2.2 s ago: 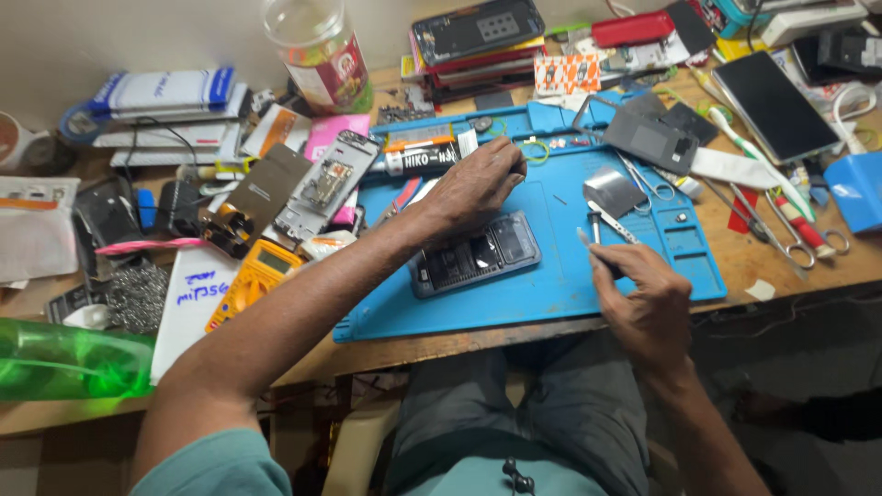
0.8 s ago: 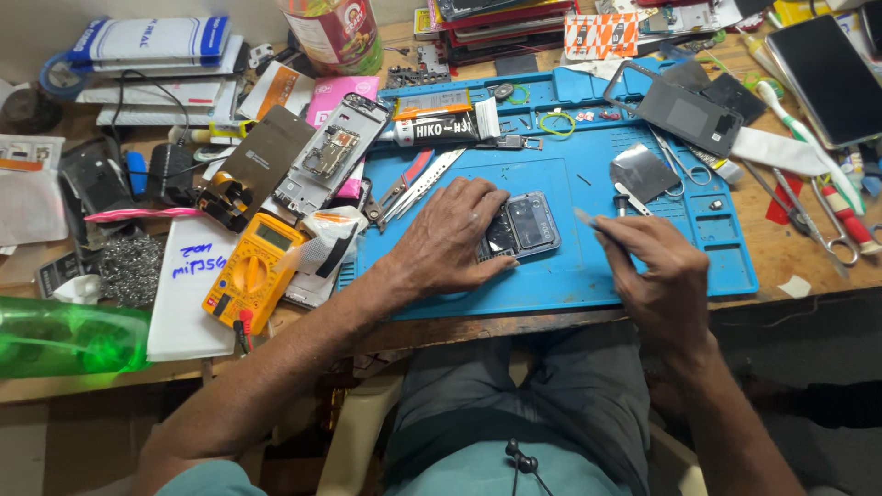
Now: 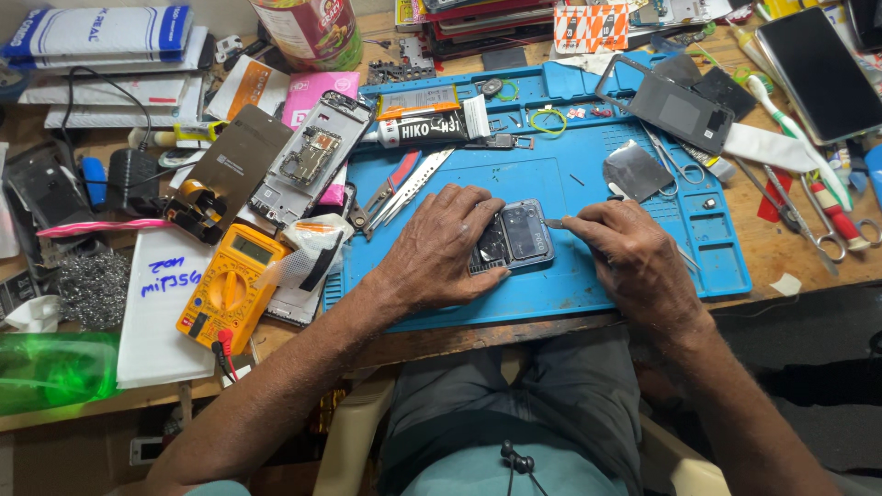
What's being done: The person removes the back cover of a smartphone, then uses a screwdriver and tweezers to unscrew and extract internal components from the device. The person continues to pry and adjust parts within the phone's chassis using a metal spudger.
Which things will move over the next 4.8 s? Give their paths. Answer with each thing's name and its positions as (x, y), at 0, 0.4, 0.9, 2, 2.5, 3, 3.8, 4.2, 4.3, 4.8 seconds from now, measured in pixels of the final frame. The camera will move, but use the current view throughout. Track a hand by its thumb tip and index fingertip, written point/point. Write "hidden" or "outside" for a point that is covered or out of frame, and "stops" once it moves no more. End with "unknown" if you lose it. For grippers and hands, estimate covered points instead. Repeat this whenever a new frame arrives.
small metal scalpel blade: (555, 223) (555, 224) (556, 225) (580, 225) (580, 225) (580, 225) (604, 226) (572, 270) stops
left hand: (500, 278)/(496, 201) (500, 277)/(496, 202) (502, 278)/(497, 202) (494, 284)/(492, 212) (491, 285)/(489, 213) (490, 285)/(492, 213) (494, 286)/(496, 214) stops
right hand: (591, 244)/(564, 220) (586, 235)/(567, 219) (594, 238)/(575, 218) (618, 272)/(633, 242) (641, 269)/(654, 229) (643, 251)/(638, 228) (612, 257)/(602, 231) (596, 273)/(589, 263) (598, 276)/(586, 267) (592, 274)/(580, 270)

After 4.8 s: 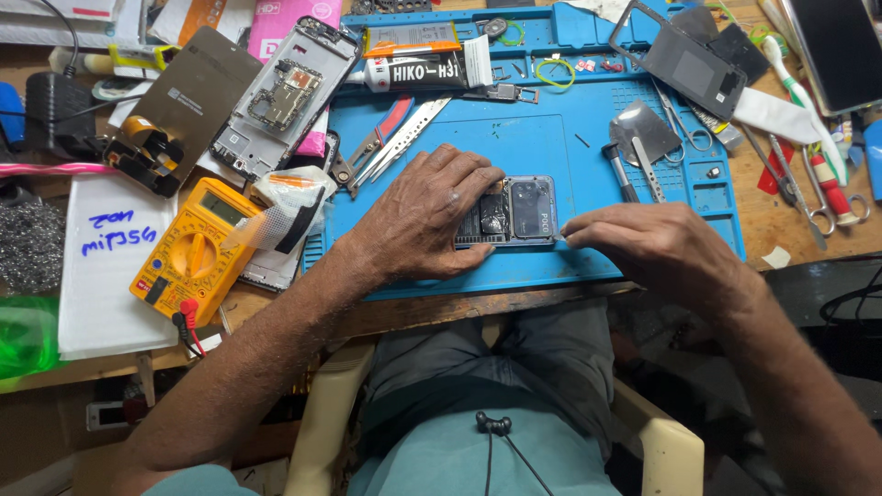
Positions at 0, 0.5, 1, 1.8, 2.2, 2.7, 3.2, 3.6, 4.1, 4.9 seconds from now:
small metal scalpel blade: (562, 241) (563, 245) (558, 238) (559, 241) (560, 243) (547, 254) (541, 244) stops
right hand: (586, 241)/(575, 237) (586, 264)/(579, 254) (593, 264)/(582, 252) (584, 268)/(574, 258) (566, 254)/(576, 252) (562, 268)/(568, 266) (559, 261)/(557, 255) (560, 259)/(555, 247) (564, 256)/(561, 247) (541, 264)/(547, 259)

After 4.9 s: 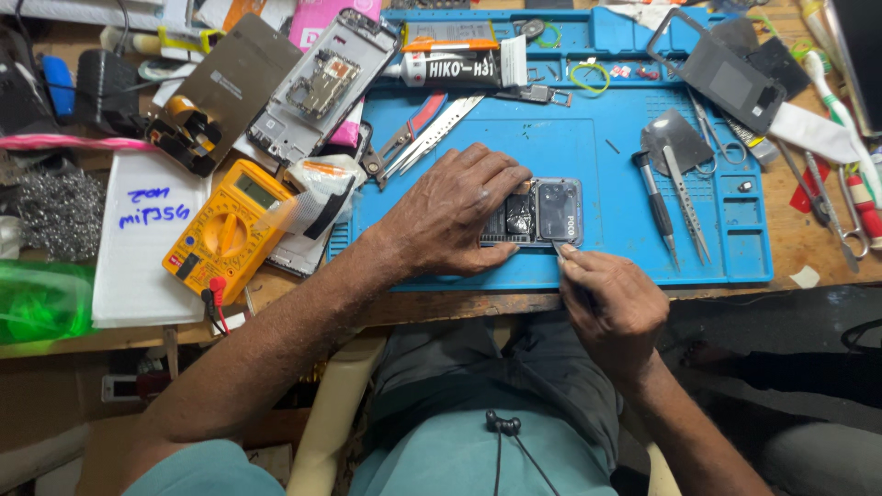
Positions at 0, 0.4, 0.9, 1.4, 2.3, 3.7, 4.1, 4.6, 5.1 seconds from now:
small metal scalpel blade: (560, 249) (562, 248) (565, 248) (596, 233) (585, 227) (609, 243) (592, 235) (584, 236) (581, 238)
left hand: (509, 250)/(525, 176) (507, 251)/(522, 177) (509, 250)/(522, 174) (530, 243)/(534, 189) (534, 245)/(538, 185) (478, 296)/(485, 260) (522, 264)/(532, 176) (526, 258)/(538, 175) (527, 256)/(539, 176)
right hand: (562, 268)/(569, 263) (569, 271)/(569, 265) (565, 260)/(576, 259) (606, 236)/(615, 227) (597, 217)/(608, 207) (620, 251)/(619, 236) (605, 248)/(604, 230) (599, 253)/(594, 234) (597, 255)/(593, 236)

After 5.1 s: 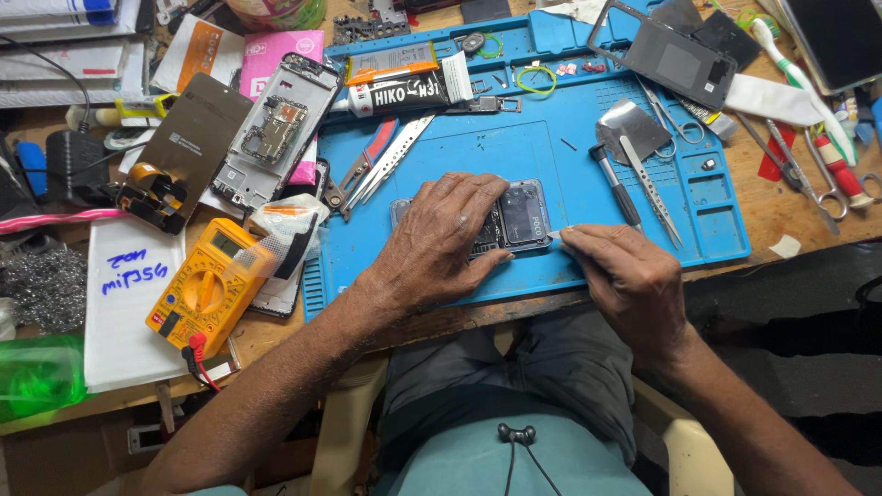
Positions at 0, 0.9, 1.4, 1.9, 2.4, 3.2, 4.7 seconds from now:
small metal scalpel blade: (557, 236) (550, 235) (548, 232) (563, 233) (563, 199) (554, 187) (533, 183)
right hand: (575, 250)/(567, 232) (565, 251)/(560, 235) (562, 249)/(558, 233) (576, 251)/(571, 233) (574, 208)/(573, 191) (563, 199)/(565, 181) (554, 199)/(547, 181)

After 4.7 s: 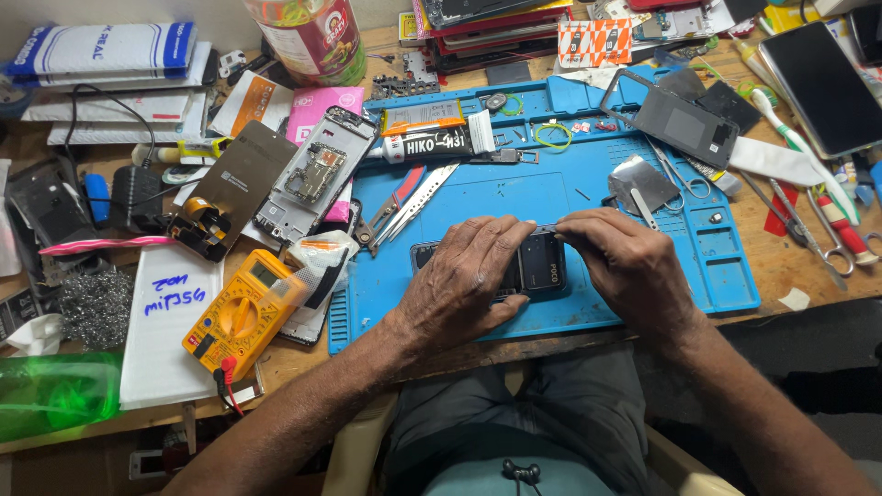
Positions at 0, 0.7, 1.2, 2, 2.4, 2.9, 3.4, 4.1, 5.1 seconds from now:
smartphone with exposed back: (491, 266) (492, 266) (492, 265) (484, 255) (504, 246) (376, 152) (241, 175) (503, 249) (519, 258)
small metal scalpel blade: (549, 227) (558, 225) (558, 224) (595, 252) (612, 247) hidden hidden hidden (497, 291)
left hand: (518, 305)/(528, 224) (521, 302)/(530, 226) (518, 302)/(532, 230) (508, 288)/(513, 201) (494, 238)/(497, 201) (360, 186)/(302, 150) (235, 224)/(163, 199) (485, 277)/(422, 219) (469, 311)/(444, 225)
right hand: (568, 243)/(562, 227) (569, 221)/(565, 216) (569, 217)/(570, 213) (608, 256)/(602, 244) (621, 255)/(620, 242) (600, 296)/(599, 285) (499, 335)/(493, 306) (625, 307)/(628, 301) (508, 297)/(505, 284)

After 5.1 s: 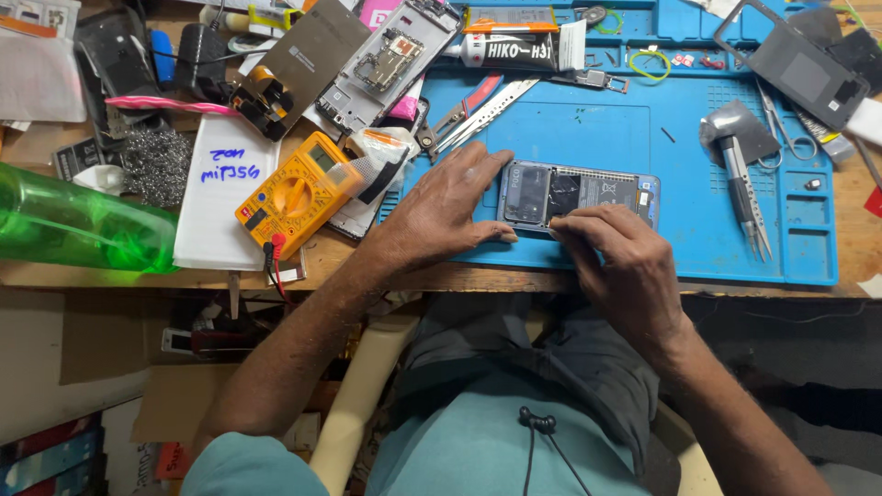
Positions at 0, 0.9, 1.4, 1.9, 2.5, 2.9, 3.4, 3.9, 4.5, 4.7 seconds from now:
right hand: (560, 237)/(561, 222) (555, 240)/(560, 232) (553, 258)/(550, 240) (549, 270)/(544, 237) (558, 259)/(555, 229) (562, 258)/(560, 231) (568, 264)/(565, 237) (589, 262)/(566, 223) (591, 262)/(567, 226) (586, 251)/(569, 226)

